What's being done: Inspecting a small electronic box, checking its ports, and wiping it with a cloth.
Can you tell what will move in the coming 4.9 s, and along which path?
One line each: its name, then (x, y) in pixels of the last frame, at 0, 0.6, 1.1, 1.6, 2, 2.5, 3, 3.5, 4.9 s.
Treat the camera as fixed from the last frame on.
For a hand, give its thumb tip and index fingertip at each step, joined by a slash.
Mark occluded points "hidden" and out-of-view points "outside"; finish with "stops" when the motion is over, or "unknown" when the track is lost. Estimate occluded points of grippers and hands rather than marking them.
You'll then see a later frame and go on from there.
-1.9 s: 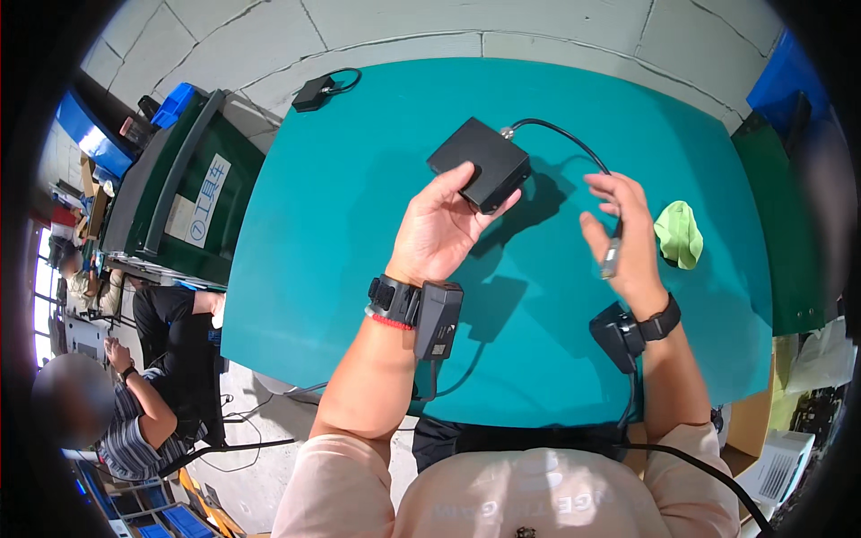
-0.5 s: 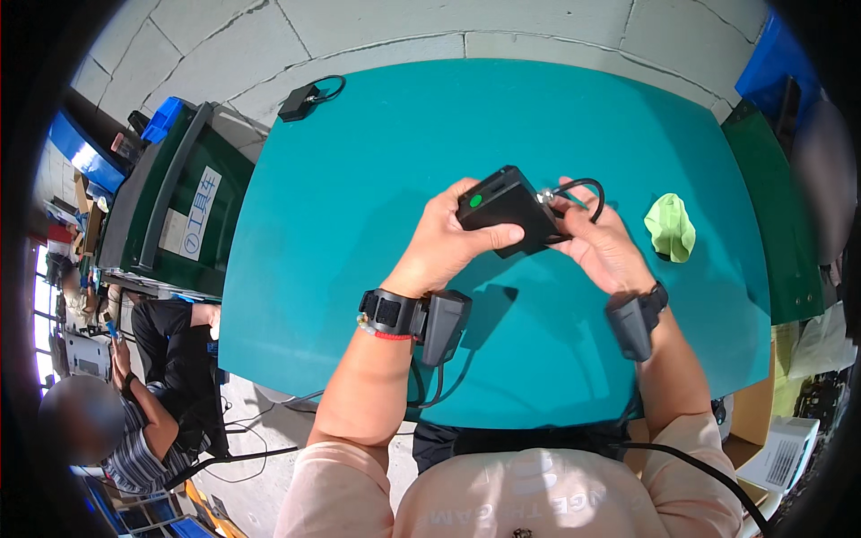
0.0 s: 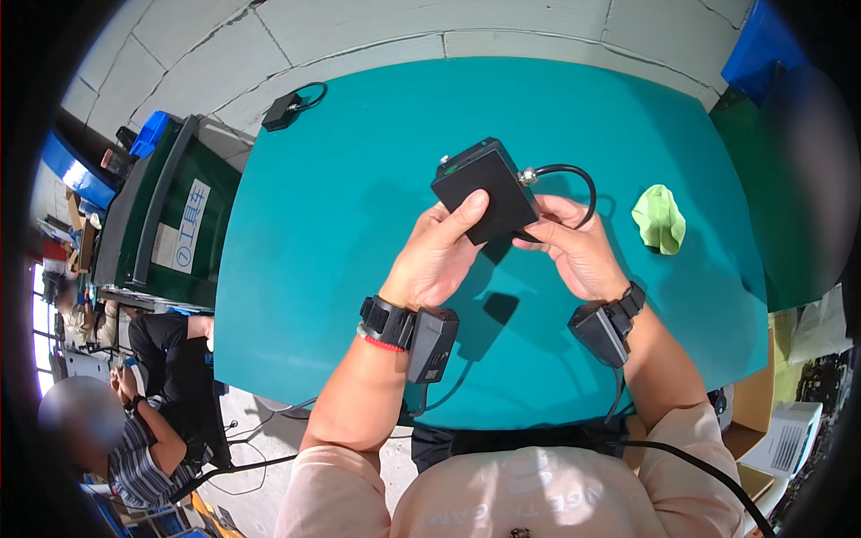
black electronic box with cable: (486, 191) (481, 182) (464, 204) (455, 185) (435, 176) (471, 196) (506, 188) (519, 141) (492, 180)
light green cloth: (659, 218) (626, 203) (475, 224) (493, 204) (482, 225) (592, 150) stops
left hand: (481, 197)/(495, 180) (485, 210)/(460, 173) (490, 223)/(477, 176) (464, 191)/(454, 162) (423, 169)/(435, 160) (459, 182)/(476, 179) (449, 177)/(478, 181) (424, 175)/(447, 168) (480, 201)/(479, 169)
right hand: (532, 225)/(523, 200) (622, 179)/(626, 158) (504, 201)/(482, 177) (526, 163)/(501, 142) (505, 182)/(483, 174) (568, 134)/(580, 91) (533, 178)/(503, 171) (555, 137)/(531, 144) (512, 208)/(499, 150)

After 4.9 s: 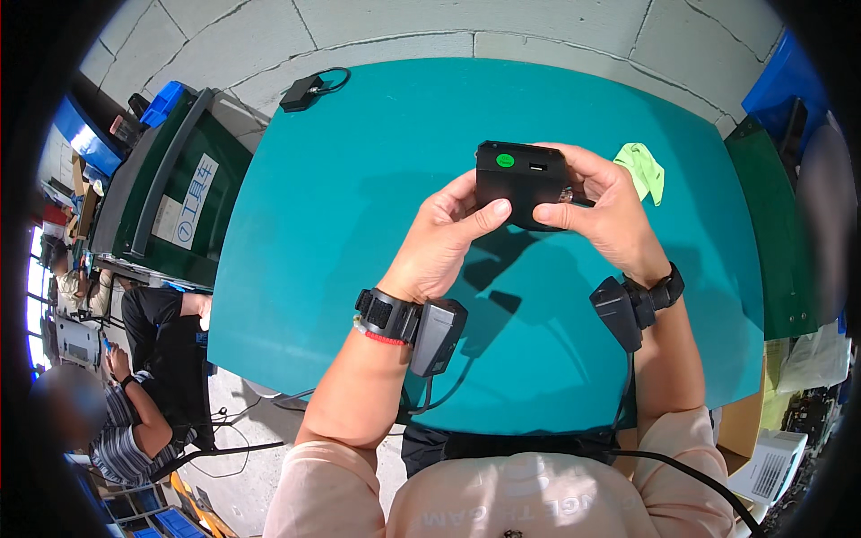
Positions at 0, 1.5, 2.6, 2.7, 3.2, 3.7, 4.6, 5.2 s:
black electronic box with cable: (521, 184) (494, 192) (484, 182) (483, 180) (470, 178) (464, 176) (481, 169) (501, 186)
light green cloth: (640, 171) (631, 165) (527, 198) (523, 195) (632, 140) (546, 169) (628, 161) (628, 161)
left hand: (508, 204)/(506, 172) (471, 189)/(492, 190) (470, 186)/(472, 163) (469, 184)/(471, 161) (417, 168)/(476, 181) (410, 175)/(470, 181) (461, 176)/(479, 173) (473, 173)/(495, 178)
right hand: (539, 214)/(531, 155) (624, 179)/(631, 156) (562, 209)/(537, 198) (558, 206)/(532, 197) (654, 146)/(642, 110) (570, 187)/(547, 168) (537, 182)/(537, 154) (536, 171)/(523, 180)

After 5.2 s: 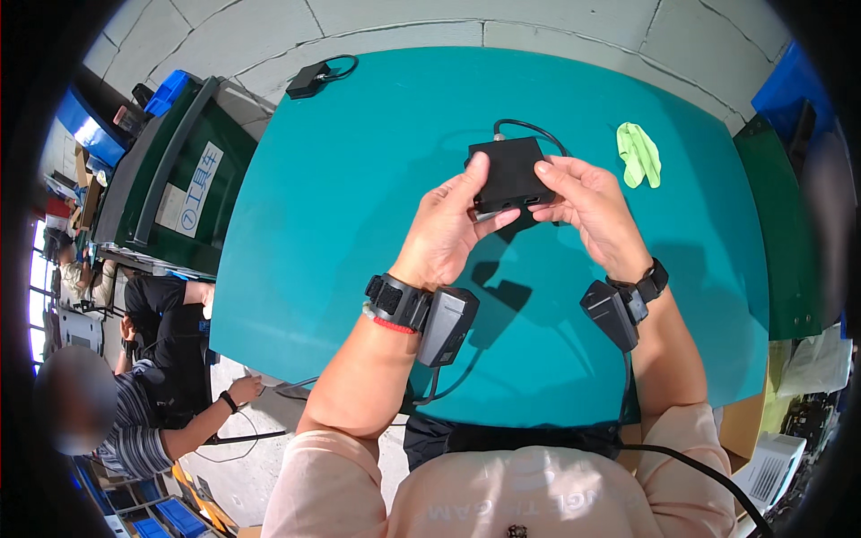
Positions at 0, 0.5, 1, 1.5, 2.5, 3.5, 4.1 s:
black electronic box with cable: (511, 174) (518, 170) (527, 165) (512, 176) (514, 175) (678, 457) (667, 407)
left hand: (483, 160)/(505, 165) (473, 154)/(504, 163) (522, 210)/(520, 169) (473, 151)/(507, 149) (468, 149)/(503, 150) (441, 161)/(454, 161) (437, 165)/(450, 163)
right hand: (547, 159)/(533, 168) (560, 155)/(542, 166) (561, 173)/(550, 132) (536, 181)/(538, 135) (550, 177)/(541, 152) (683, 464)/(689, 462) (667, 413)/(673, 414)

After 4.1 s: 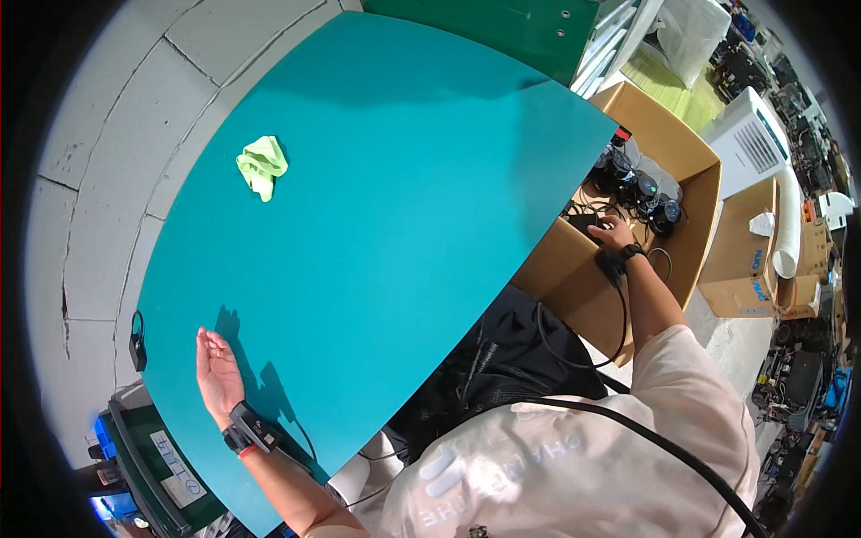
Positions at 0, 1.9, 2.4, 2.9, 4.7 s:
black electronic box with cable: (137, 351) (138, 354) (142, 351) (161, 318) (189, 297)
left hand: (197, 342)/(203, 330) (149, 357)/(151, 369) (152, 350)/(150, 362) (180, 310)/(176, 322) (187, 331)/(188, 302)
right hand: (591, 229)/(601, 221) (219, 330)/(223, 334) (219, 330)/(223, 334) (171, 313)/(179, 298) (189, 253)/(196, 277)

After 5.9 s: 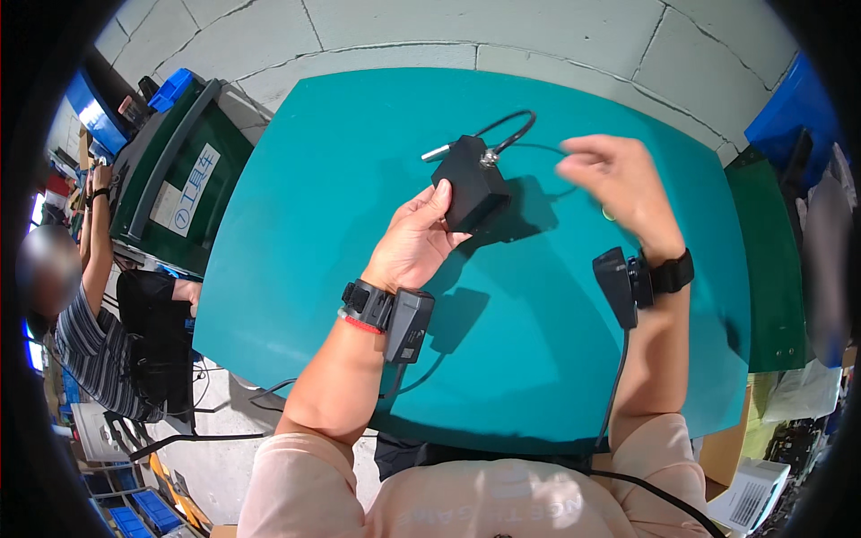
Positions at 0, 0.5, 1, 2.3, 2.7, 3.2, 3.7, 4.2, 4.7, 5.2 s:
black electronic box with cable: (471, 184) (467, 182) (462, 177) (471, 193) (467, 196) (483, 191) (470, 172) (463, 170) (435, 159) (424, 165)
light green cloth: (607, 213) (579, 168) (539, 208) (521, 198) (499, 178) (486, 155) (470, 198) (521, 180) (576, 163) (576, 163)
left hand: (443, 181)/(469, 181) (435, 178)/(462, 176) (440, 177)/(458, 180) (463, 203)/(457, 172) (470, 208)/(459, 170) (489, 230)/(479, 176) (475, 213)/(468, 172) (442, 192)/(448, 166) (409, 184)/(427, 170) (431, 186)/(417, 171)
right hand: (571, 172)/(573, 154) (594, 163)/(577, 150) (529, 202)/(519, 180) (516, 191)/(509, 168) (509, 199)/(498, 172) (512, 177)/(493, 149) (509, 218)/(471, 200) (563, 172)/(561, 126) (545, 141)/(537, 161) (523, 168)/(506, 152)

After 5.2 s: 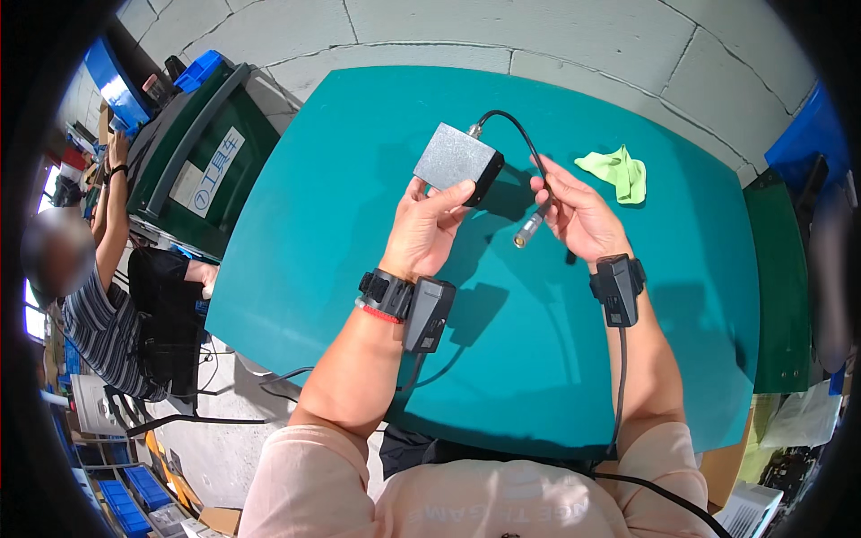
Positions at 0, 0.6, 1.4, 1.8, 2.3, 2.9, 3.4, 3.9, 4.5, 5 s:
black electronic box with cable: (459, 164) (501, 175) (499, 185) (536, 189) (506, 177) (466, 171) (476, 184) (477, 186) (503, 182) (507, 184)
left hand: (466, 185)/(451, 170) (479, 174)/(489, 177) (456, 162)/(480, 174) (476, 172)/(511, 162) (486, 173)/(504, 163) (436, 159)/(467, 164) (456, 165)/(473, 166) (466, 171)/(463, 169) (471, 169)/(490, 171) (447, 158)/(497, 173)
right hand: (555, 175)/(538, 158) (534, 169)/(522, 196) (541, 169)/(520, 198) (569, 162)/(547, 173) (542, 166)/(529, 186) (544, 181)/(536, 138) (590, 154)/(576, 137) (564, 158)/(539, 182) (547, 169)/(527, 196) (549, 168)/(544, 197)

